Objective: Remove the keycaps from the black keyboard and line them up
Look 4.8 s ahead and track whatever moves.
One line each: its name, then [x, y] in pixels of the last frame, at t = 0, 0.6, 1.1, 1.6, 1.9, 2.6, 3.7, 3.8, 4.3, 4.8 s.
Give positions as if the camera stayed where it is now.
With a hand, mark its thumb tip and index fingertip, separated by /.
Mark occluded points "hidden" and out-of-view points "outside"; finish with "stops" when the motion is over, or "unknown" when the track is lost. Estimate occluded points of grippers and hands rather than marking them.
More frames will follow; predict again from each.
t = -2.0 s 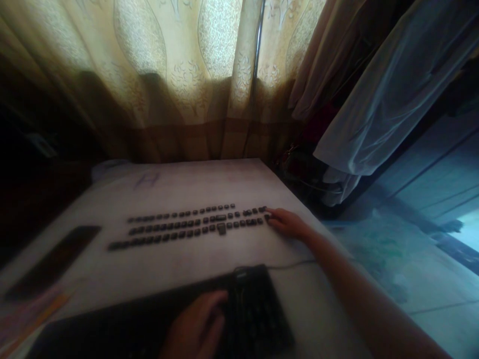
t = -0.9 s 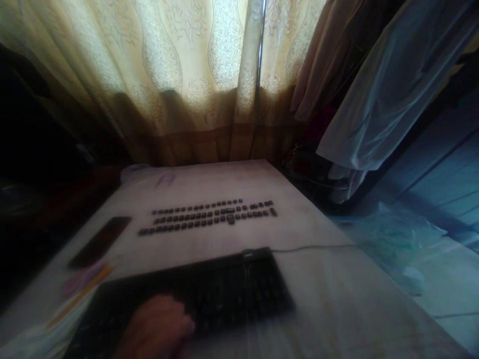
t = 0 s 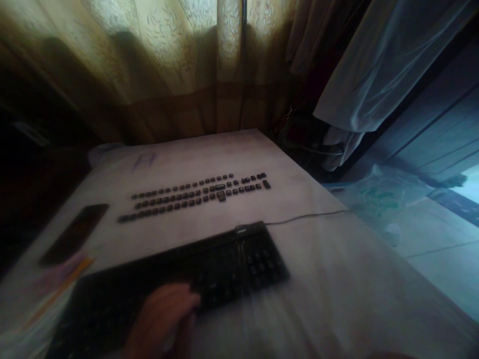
black keyboard: [178, 283] [178, 283] [178, 283] [187, 280] [209, 273] [240, 266] stops
wire keycap puller: [243, 259] [243, 259] [243, 252] [224, 259] [211, 263] [180, 274] [141, 304] [141, 305] [157, 287] [164, 270]
left hand: [181, 314]/[195, 301] [173, 290]/[183, 276] [80, 298]/[84, 272] [80, 298]/[85, 277] [83, 299]/[98, 277] [121, 279]/[137, 265] [122, 281]/[138, 265] [123, 280]/[139, 265] stops

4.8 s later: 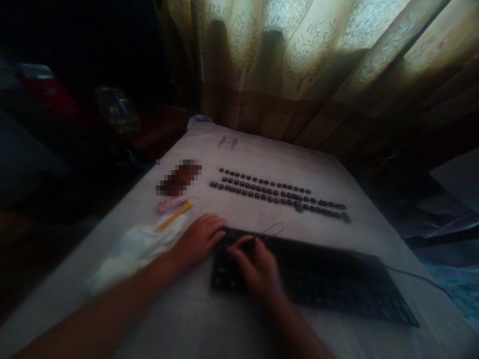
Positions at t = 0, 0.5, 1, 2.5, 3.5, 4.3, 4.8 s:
wire keycap puller: [253, 241] [260, 238] [257, 243] [267, 256] [267, 256] [286, 258] [285, 254]
wide black keycap: hidden [229, 243] [232, 239] [207, 194] stops
left hand: [224, 234]/[228, 227] [231, 254]/[230, 240] [228, 246]/[229, 238] [205, 193]/[206, 190] [199, 199]/[201, 195] [188, 215]/[190, 215] [180, 224]/[182, 226]
right hand: [235, 248]/[238, 245] [244, 243]/[246, 238] [243, 245]/[242, 238] [263, 260]/[257, 258] [261, 260]/[255, 257] [273, 255]/[269, 253] [271, 255]/[273, 246]

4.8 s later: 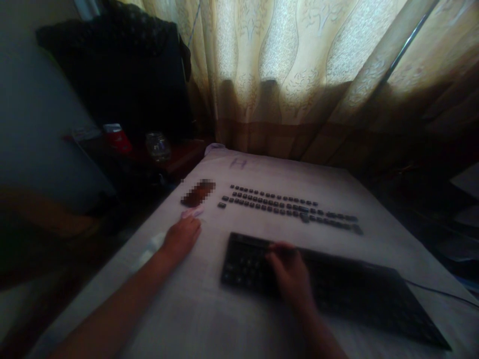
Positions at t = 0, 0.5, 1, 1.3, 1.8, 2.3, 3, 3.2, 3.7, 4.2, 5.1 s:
wire keycap puller: [284, 253] [284, 249] [281, 249] [279, 252] [279, 252] [256, 238] [248, 247] [251, 249] [256, 254] [268, 246] [276, 242]
small black keycap: hidden hidden hidden hidden hidden hidden hidden hidden hidden [241, 253] [232, 241]
yellow brush: hidden hidden [191, 230] [187, 233] [179, 239] stops
white cloth: [152, 249] [152, 249] [163, 264] [160, 260] [156, 256] stops
left hand: [198, 228]/[199, 231] [198, 225]/[202, 210] [192, 229]/[192, 223] unknown
right hand: [271, 253]/[274, 247] [269, 253]/[270, 247] [268, 255]/[270, 247] [267, 255]/[269, 248] [266, 253]/[267, 248] [248, 250]/[247, 243] [243, 255]/[237, 251] [245, 255]/[237, 255] [248, 255]/[242, 256] [255, 248]/[252, 251] [268, 248]/[261, 249]

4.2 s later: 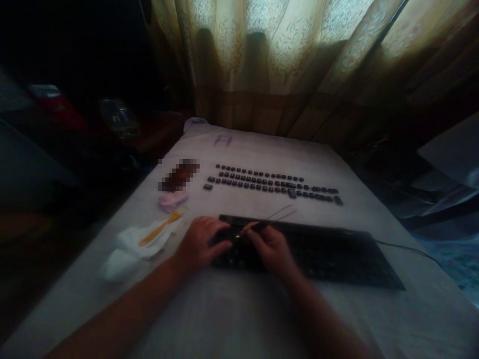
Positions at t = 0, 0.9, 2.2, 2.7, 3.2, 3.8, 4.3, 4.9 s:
black keyboard: [298, 251] [298, 251] [298, 251] [298, 251] [298, 251] [298, 251] [298, 251] [283, 248]
small black keycap: [232, 236] [221, 225] [223, 229] [220, 189] [215, 188] stops
left hand: [229, 242]/[229, 227] [217, 229]/[221, 221] [219, 233]/[222, 227] [206, 215]/[207, 207] stops
right hand: [247, 231]/[243, 233] [259, 228]/[253, 230] [227, 234]/[224, 232] [223, 191]/[222, 190] [219, 190]/[218, 190] [242, 196]/[237, 193] [300, 194]/[292, 194] [362, 242]/[364, 234]

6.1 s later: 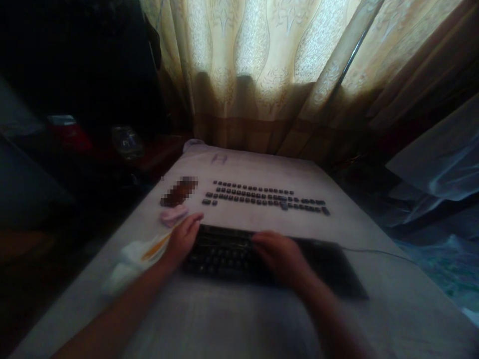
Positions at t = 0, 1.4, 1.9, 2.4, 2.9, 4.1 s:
left hand: [197, 223]/[202, 217] [197, 222]/[203, 219] [199, 223]/[205, 221] [200, 225]/[206, 222] [202, 227]/[206, 223] [205, 233]/[209, 227]
right hand: [262, 246]/[252, 243] [220, 242]/[218, 244] [217, 242]/[215, 246] [211, 257]/[211, 256] [209, 256]/[213, 256] [224, 232]/[222, 241]

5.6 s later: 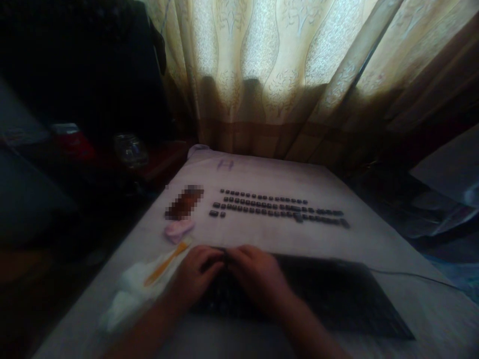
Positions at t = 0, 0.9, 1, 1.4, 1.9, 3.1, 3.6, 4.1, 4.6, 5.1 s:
wire keycap puller: hidden [241, 267] [241, 267] [241, 267] [241, 267] [249, 260] [244, 253] [231, 264] [241, 267] [262, 251]
small black keycap: [225, 258] [234, 217] [232, 215] stops
left hand: [220, 262]/[222, 256] [208, 247]/[212, 241] [208, 247]/[212, 241] [209, 248]/[213, 242] [209, 248]/[213, 241] [211, 248]/[215, 241] [211, 249]/[215, 241] [211, 249]/[216, 241] [214, 252]/[220, 246] [217, 255]/[220, 246]
right hand: [233, 264]/[225, 254] [238, 219]/[235, 217] [236, 218]/[233, 218] [233, 218]/[230, 218] [234, 219]/[231, 212] [249, 259]/[242, 260] [237, 270]/[232, 263] [233, 279]/[229, 280] [235, 277]/[233, 279] [251, 257]/[248, 261]

